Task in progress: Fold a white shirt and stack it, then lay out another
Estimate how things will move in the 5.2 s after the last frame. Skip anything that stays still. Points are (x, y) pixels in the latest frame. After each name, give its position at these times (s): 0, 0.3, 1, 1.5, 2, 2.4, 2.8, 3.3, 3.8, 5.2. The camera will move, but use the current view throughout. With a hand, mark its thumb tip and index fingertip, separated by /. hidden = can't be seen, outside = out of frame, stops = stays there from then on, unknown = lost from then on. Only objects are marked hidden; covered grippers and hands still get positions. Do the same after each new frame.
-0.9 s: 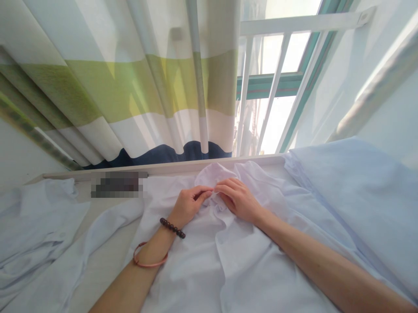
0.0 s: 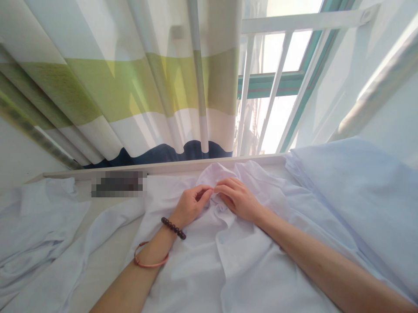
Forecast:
white collared button-up shirt: (224, 243) (224, 245) (223, 241) (217, 215) (217, 205) (217, 208) (218, 208) (216, 212) (217, 216) (217, 210)
left hand: (213, 191)/(215, 192) (205, 186)/(209, 184) (195, 178)/(195, 176) (191, 136)/(187, 133) (190, 137)/(191, 136) (187, 159)/(186, 155) (185, 152)/(175, 142) (192, 150)/(188, 139) (209, 184)/(207, 171) (188, 155)/(189, 146)
right hand: (220, 193)/(213, 195) (227, 186)/(223, 179) (233, 175)/(232, 176) (237, 144)/(239, 147) (238, 158)/(226, 139) (245, 152)/(242, 149) (241, 141)/(236, 128) (229, 145)/(229, 138) (221, 176)/(224, 159) (225, 152)/(227, 159)

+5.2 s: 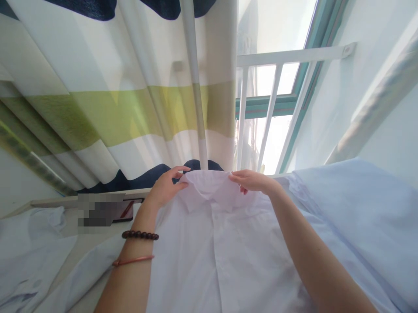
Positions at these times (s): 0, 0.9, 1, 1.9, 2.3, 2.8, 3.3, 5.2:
left hand: (189, 182)/(189, 171) (179, 184)/(179, 183) (180, 180)/(180, 180) (189, 185)/(186, 179) (179, 178)/(178, 179) (193, 179)/(187, 171) (184, 190)/(177, 178) (175, 185)/(171, 167)
right hand: (227, 178)/(230, 184) (235, 177)/(227, 174) (234, 177)/(225, 173) (230, 167)/(229, 169) (225, 177)/(225, 165) (219, 171)/(221, 177) (225, 184)/(227, 185) (229, 180)/(220, 172)

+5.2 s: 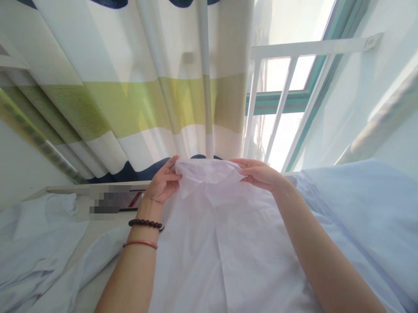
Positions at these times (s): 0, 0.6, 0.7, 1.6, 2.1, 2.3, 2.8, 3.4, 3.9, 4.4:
white collared button-up shirt: (225, 240) (225, 239) (225, 239) (226, 244) (227, 244) (226, 245) (226, 246) (228, 248) (210, 257) (207, 259)
left hand: (182, 177)/(178, 159) (183, 175)/(181, 159) (182, 175)/(184, 159) (190, 175)/(197, 175) (204, 177)/(206, 182) (208, 182)/(209, 175) (205, 179)/(204, 173) (203, 176)/(203, 178) (156, 173)/(159, 170) (104, 197)/(107, 197)
right hand: (236, 174)/(227, 166) (237, 164)/(235, 158) (235, 165)/(234, 160) (232, 164)/(230, 167) (230, 164)/(225, 165) (227, 164)/(223, 168) (222, 179)/(217, 168) (224, 177)/(224, 178) (210, 193)/(210, 197) (211, 192)/(210, 195)

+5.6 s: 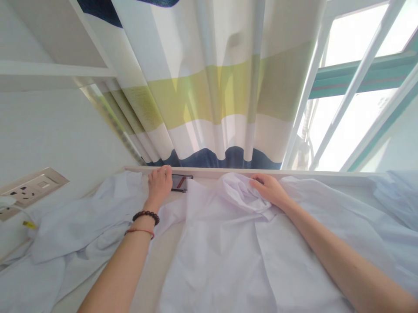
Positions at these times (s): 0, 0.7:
white collared button-up shirt: (248, 245) (276, 241)
left hand: (170, 170)/(168, 167) (250, 168)/(243, 172)
right hand: (252, 181)/(249, 184) (272, 165)/(266, 165)

